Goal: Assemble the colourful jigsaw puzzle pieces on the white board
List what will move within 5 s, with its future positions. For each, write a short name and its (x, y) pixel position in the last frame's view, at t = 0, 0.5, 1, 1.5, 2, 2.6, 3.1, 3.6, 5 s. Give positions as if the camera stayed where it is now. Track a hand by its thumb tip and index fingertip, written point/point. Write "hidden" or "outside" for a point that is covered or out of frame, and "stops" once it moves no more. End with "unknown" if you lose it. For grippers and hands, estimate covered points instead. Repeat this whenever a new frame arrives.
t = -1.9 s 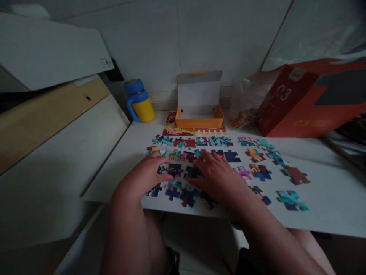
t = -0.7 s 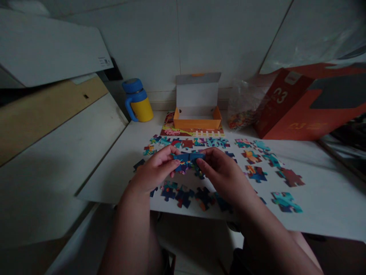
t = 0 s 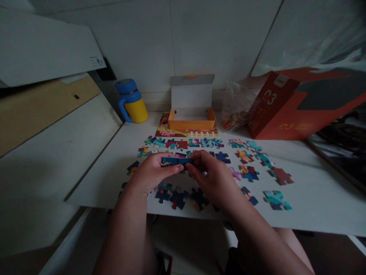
dark blue puzzle piece with yellow streaks: (169, 161) (170, 161) (172, 163) (171, 162) (170, 162) (151, 145) (150, 146) (148, 146) (181, 166)
dark blue edge puzzle piece: (185, 161) (188, 159) (188, 161) (187, 161) (186, 161) (167, 141) (166, 143) (165, 141) (193, 165)
purple and navy puzzle piece: (180, 158) (180, 158) (180, 158) (180, 158) (180, 158) (180, 158) (180, 158) (172, 157) hidden
plain navy puzzle piece: (222, 157) (222, 157) (222, 157) (222, 157) (222, 157) (222, 157) (237, 160) (249, 160) (249, 160)
left hand: (181, 167)/(178, 162) (182, 167)/(177, 156) (185, 172)/(181, 162) (184, 169)/(182, 162) (184, 168)/(179, 162) (165, 147)/(157, 141) (165, 149)/(157, 142) (164, 147)/(155, 141) (181, 159)/(180, 156)
right hand: (188, 167)/(190, 165) (190, 164)/(191, 161) (190, 164)/(191, 161) (188, 165)/(190, 163) (188, 166)/(189, 165) (189, 167)/(186, 154) (207, 166)/(200, 157) (182, 171)/(178, 159) (191, 163)/(195, 166)

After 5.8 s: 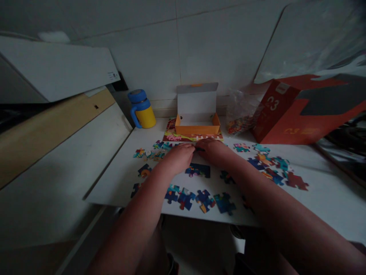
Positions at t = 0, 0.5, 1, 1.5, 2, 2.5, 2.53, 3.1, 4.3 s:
dark blue puzzle piece with yellow streaks: (192, 170) (192, 170) (192, 167) (193, 162) (196, 160) (195, 159) (195, 159) (194, 159) (186, 160)
dark blue edge puzzle piece: (204, 171) (204, 171) (204, 170) (204, 162) (206, 159) (207, 159) (207, 159) (206, 159) (195, 159)
dark blue corner puzzle piece: hidden hidden hidden hidden (227, 175) (227, 175) (227, 175) (215, 170) (206, 159)
left hand: (191, 155)/(197, 155) (181, 152)/(189, 151) (197, 175)/(196, 168) (197, 168)/(199, 167) (199, 164)/(203, 162) (191, 145)/(192, 147) (191, 145)/(192, 148) (205, 167)/(203, 161) (189, 159)/(185, 155)
right hand: (198, 152)/(194, 149) (200, 150)/(202, 148) (210, 152)/(210, 151) (207, 169)/(205, 160) (210, 148)/(210, 146) (240, 168)/(238, 159) (239, 173)/(235, 162) (219, 175)/(217, 168) (209, 163)/(206, 162)

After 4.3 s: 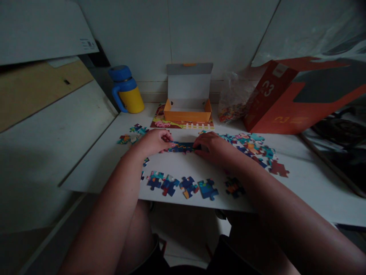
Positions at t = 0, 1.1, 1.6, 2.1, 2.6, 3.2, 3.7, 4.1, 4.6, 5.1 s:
pink puzzle piece: (247, 172) (247, 172) (251, 169) (253, 168) (194, 153) (183, 153) stops
purple puzzle piece with eye spots: (228, 167) (228, 167) (228, 167) (228, 167) (228, 167) (228, 167) (228, 167) (228, 167) (226, 166) (205, 159)
left hand: (177, 146)/(172, 142) (182, 149)/(181, 145) (181, 147)/(180, 143) (178, 143)/(179, 142) (176, 141)/(179, 141) (179, 148)/(181, 148) stops
right hand: (196, 151)/(193, 150) (231, 173)/(229, 160) (256, 178)/(246, 164) (250, 179)/(253, 169) (200, 154)/(201, 149) (189, 153)/(189, 154) (190, 155)/(184, 155) (211, 148)/(214, 148) (225, 171)/(227, 162) (203, 166)/(204, 153)

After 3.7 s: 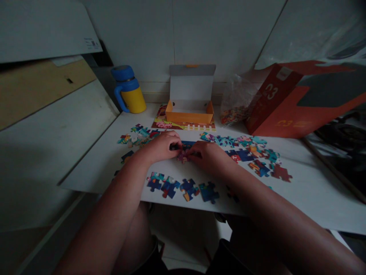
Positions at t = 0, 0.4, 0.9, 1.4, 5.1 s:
purple puzzle piece with eye spots: (229, 169) (229, 169) (227, 168) (206, 161) (200, 156)
right hand: (191, 156)/(185, 157) (212, 150)/(216, 150) (226, 174)/(228, 164) (205, 168)/(205, 155) (241, 143)/(247, 139)

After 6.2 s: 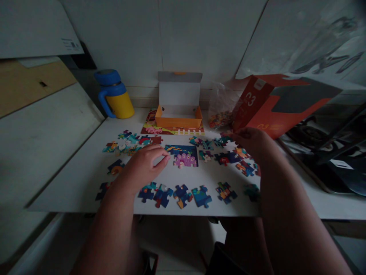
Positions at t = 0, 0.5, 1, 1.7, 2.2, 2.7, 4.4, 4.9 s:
teal and pink puzzle piece: (232, 135) (179, 164) (179, 170) stops
left hand: (167, 157)/(169, 159) (177, 177)/(176, 155) (177, 179)/(177, 167) (176, 180)/(175, 169) (177, 179)/(176, 171) (160, 155)/(162, 156) unknown
right hand: (228, 135)/(234, 139) (183, 163)/(191, 165) (183, 170)/(192, 171) (185, 171)/(190, 172) (195, 151)/(200, 161) (280, 113)/(260, 130) unknown

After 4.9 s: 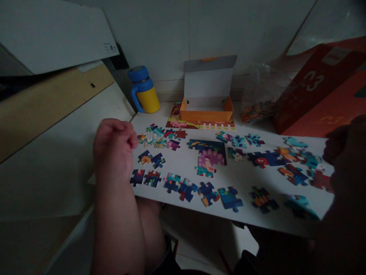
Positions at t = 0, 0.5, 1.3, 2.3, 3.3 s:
purple and navy puzzle piece: (173, 145) (176, 147) (177, 149) (215, 156) (214, 156)
left hand: (132, 133)/(125, 133) (182, 154)/(180, 149) (178, 155)/(173, 149) (208, 170)/(211, 161) (208, 175)/(210, 170)

